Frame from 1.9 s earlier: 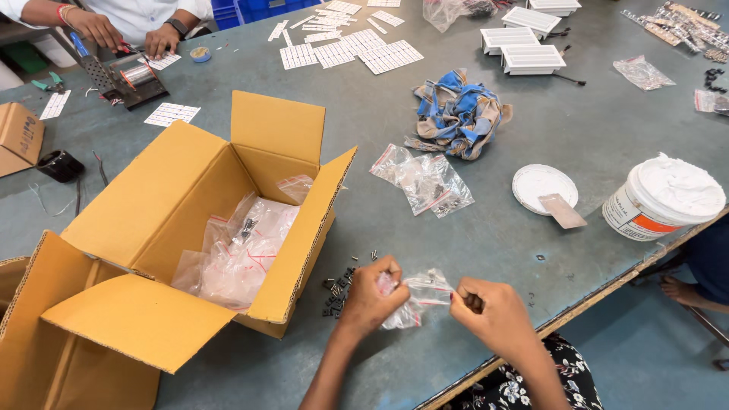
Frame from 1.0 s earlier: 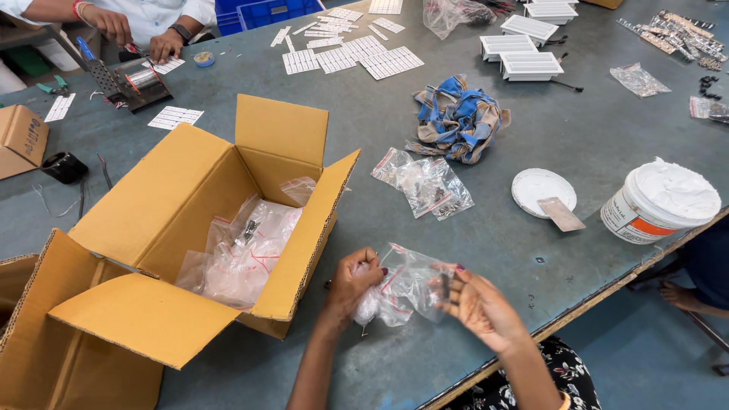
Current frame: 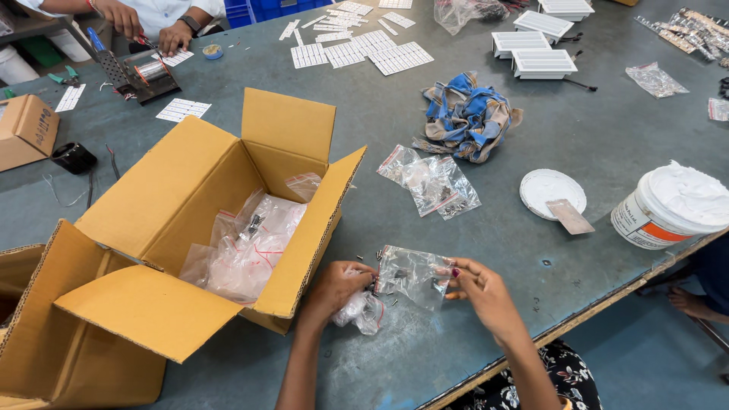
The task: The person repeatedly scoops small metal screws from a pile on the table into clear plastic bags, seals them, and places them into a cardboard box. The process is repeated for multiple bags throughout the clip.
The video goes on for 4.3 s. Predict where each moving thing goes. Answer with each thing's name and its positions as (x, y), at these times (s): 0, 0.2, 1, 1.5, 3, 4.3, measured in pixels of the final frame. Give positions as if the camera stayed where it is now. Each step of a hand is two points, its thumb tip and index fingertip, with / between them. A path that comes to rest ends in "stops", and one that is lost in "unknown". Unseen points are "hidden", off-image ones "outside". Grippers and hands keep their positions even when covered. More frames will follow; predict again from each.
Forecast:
clear zip bag with red seal: (413, 277) (413, 278) (385, 252) (402, 248) (417, 256) (417, 260)
crumpled bundle of plastic bags: (360, 311) (361, 310) (359, 304) (362, 308) (371, 312) (380, 299)
left hand: (372, 277)/(373, 277) (372, 276)/(375, 277) (367, 270)/(365, 269) (371, 276)/(371, 272) (382, 283)/(381, 276) (387, 260)/(386, 254)
right hand: (458, 273)/(445, 264) (446, 280)/(435, 278) (410, 244)/(407, 240) (423, 243)/(414, 240) (438, 252)/(425, 249) (436, 260)/(425, 250)

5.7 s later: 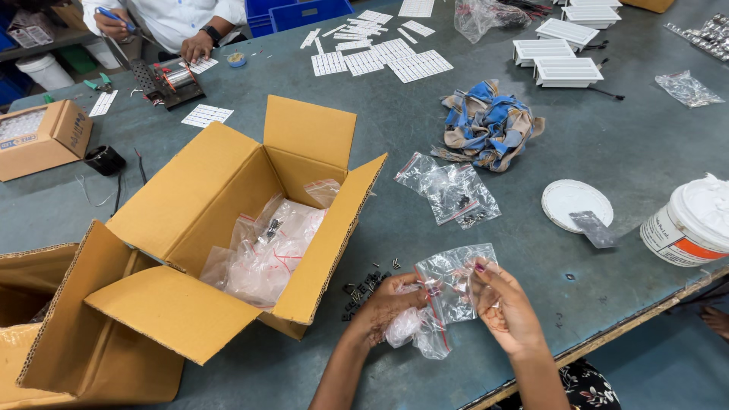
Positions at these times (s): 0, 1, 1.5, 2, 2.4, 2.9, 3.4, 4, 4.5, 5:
clear zip bag with red seal: (458, 281) (426, 276) (399, 254) (419, 249) (428, 246) (432, 251) (417, 258) (401, 272) (407, 274) (422, 282)
crumpled bundle of plastic bags: (415, 327) (405, 289) (405, 295) (416, 299) (427, 303) (433, 302) (458, 326) (452, 308) (450, 305) (457, 295)
left hand: (428, 294)/(435, 284) (409, 274)/(398, 272) (399, 265)/(402, 266) (401, 272)/(414, 262) (405, 278)/(420, 268) (414, 276)/(421, 262) (422, 286)/(410, 280) (416, 286)/(415, 274) (421, 290)/(421, 282) (452, 311)/(448, 298)
right hand: (483, 268)/(476, 263) (451, 287)/(463, 274) (398, 322)/(415, 275) (413, 318)/(415, 284) (424, 310)/(424, 286) (429, 310)/(429, 290) (452, 341)/(442, 303) (447, 316)/(443, 293) (439, 312)/(442, 294) (451, 295)/(462, 281)

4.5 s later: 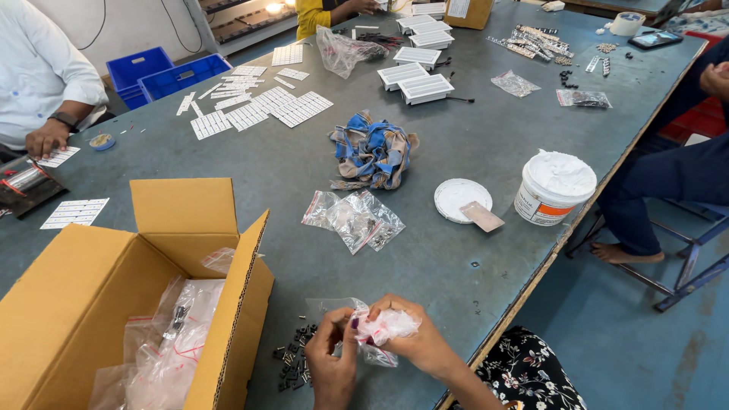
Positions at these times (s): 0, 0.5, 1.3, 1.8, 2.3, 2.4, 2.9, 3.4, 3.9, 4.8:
clear zip bag with red seal: (336, 313) (352, 315) (370, 319) (378, 308) (378, 307) (373, 307) (377, 314) (378, 318) (351, 319) (311, 313)
crumpled bundle of plastic bags: (384, 328) (388, 316) (383, 326) (393, 315) (382, 308) (375, 307) (380, 314) (381, 319) (353, 321) (306, 312)
left hand: (355, 324)/(353, 315) (389, 333)/(381, 322) (373, 326)/(368, 317) (403, 341)/(396, 319) (379, 323)/(376, 325) (376, 321)/(375, 326) (375, 325)/(374, 327) (375, 330)/(374, 330) (345, 330)/(342, 335) (293, 312)/(282, 320)
right hand: (373, 340)/(372, 322) (382, 318)/(387, 302) (384, 333)/(383, 313) (398, 308)/(410, 307) (393, 337)/(381, 334) (384, 335)/(373, 331) outside outside (358, 409)/(345, 380) outside/(371, 401)

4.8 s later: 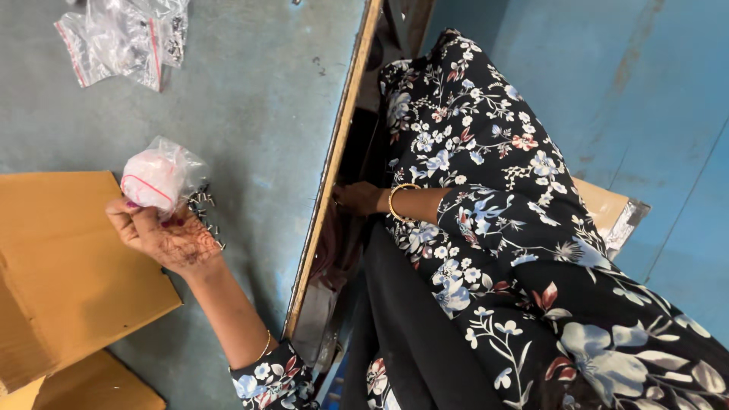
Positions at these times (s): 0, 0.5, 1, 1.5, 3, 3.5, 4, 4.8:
clear zip bag with red seal: (162, 177) (186, 167) (230, 154) (228, 150) hidden hidden (275, 94) (299, 122)
crumpled bundle of plastic bags: (155, 180) (185, 168) (231, 157) (230, 152) hidden hidden (273, 95) (294, 122)
left hand: (138, 190)/(130, 205) (170, 183)/(161, 195) (226, 172)/(218, 184) (228, 167)/(222, 178) unknown
right hand: (322, 207)/(323, 193) (296, 227)/(291, 214) (297, 221)/(291, 209) (302, 228)/(291, 216) unknown

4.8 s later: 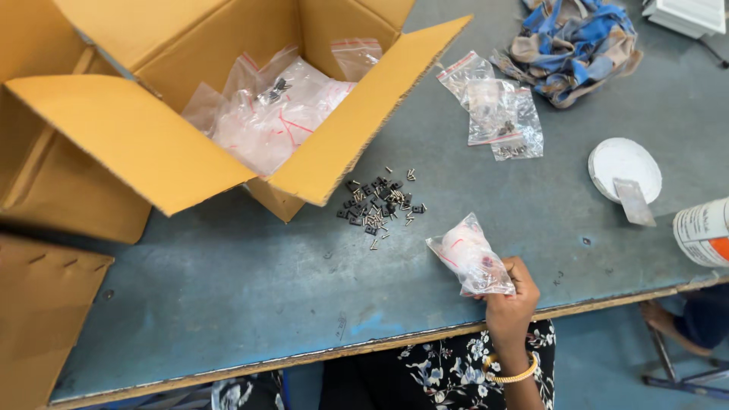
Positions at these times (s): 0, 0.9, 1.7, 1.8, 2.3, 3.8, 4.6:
clear zip bag with red seal: (469, 257) (448, 239) (478, 210) (481, 210) (482, 241) (487, 262) (498, 275)
crumpled bundle of plastic bags: (467, 253) (443, 233) (478, 204) (481, 205) (477, 235) (482, 258) (490, 273)
small crumpled clear bag: hidden (415, 292) (456, 281) (474, 283) (498, 281) hidden hidden
left hand: (286, 294)/(280, 296) (450, 316)/(416, 287) (462, 239)/(456, 239) (464, 243)/(459, 236) (481, 271)/(492, 258) (474, 242)/(458, 212) (486, 254)/(474, 250)
right hand: (487, 264)/(485, 274) (462, 252)/(463, 259) (479, 282)/(474, 266) (496, 285)/(484, 275) (507, 282)/(503, 255) (505, 272)/(500, 260) (501, 283)/(499, 266)

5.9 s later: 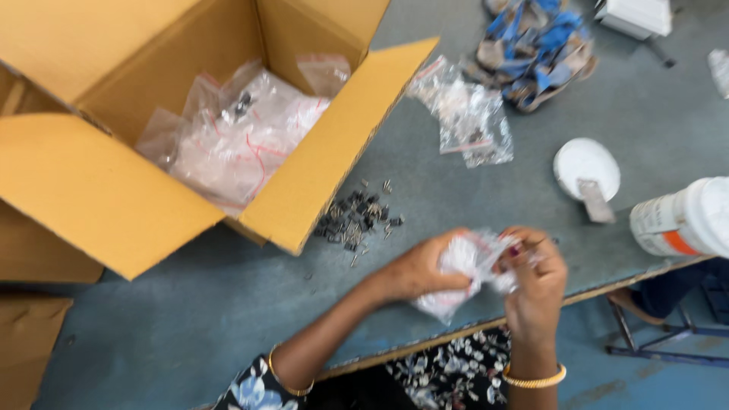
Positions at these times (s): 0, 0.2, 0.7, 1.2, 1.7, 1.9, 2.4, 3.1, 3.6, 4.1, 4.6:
clear zip bag with red seal: (481, 260) (487, 234) (517, 252) (464, 238) (468, 207) (473, 201) (461, 181) (451, 183) (512, 189) (480, 233) (534, 241)
crumpled bundle of plastic bags: (451, 277) (436, 262) (410, 244) (420, 241) (408, 230) (407, 229) (405, 225) (406, 229) (420, 221) (451, 235) (451, 246)
small crumpled clear bag: (509, 273) (514, 267) (506, 247) (499, 231) (527, 220) (534, 213) (513, 203) (505, 208) (550, 231) hidden hidden
left hand: (471, 285)/(483, 245) (453, 266)/(472, 240) (427, 229)/(438, 221) (448, 231)/(443, 227) (434, 206)/(424, 213) (433, 202)/(425, 204) (416, 195)/(416, 198) (419, 202)/(419, 209) (428, 195)/(428, 180) (453, 249)/(468, 213) (449, 258)/(466, 224)
right hand: (518, 247)/(513, 236) (533, 238)/(528, 231) (558, 222)/(551, 208) (498, 200)/(492, 196) (509, 198)/(505, 201) (515, 188)/(510, 186) (502, 174)/(500, 164) (495, 177)/(492, 168) (557, 195)/(553, 195) (474, 239)/(498, 220) (533, 219)/(534, 224)

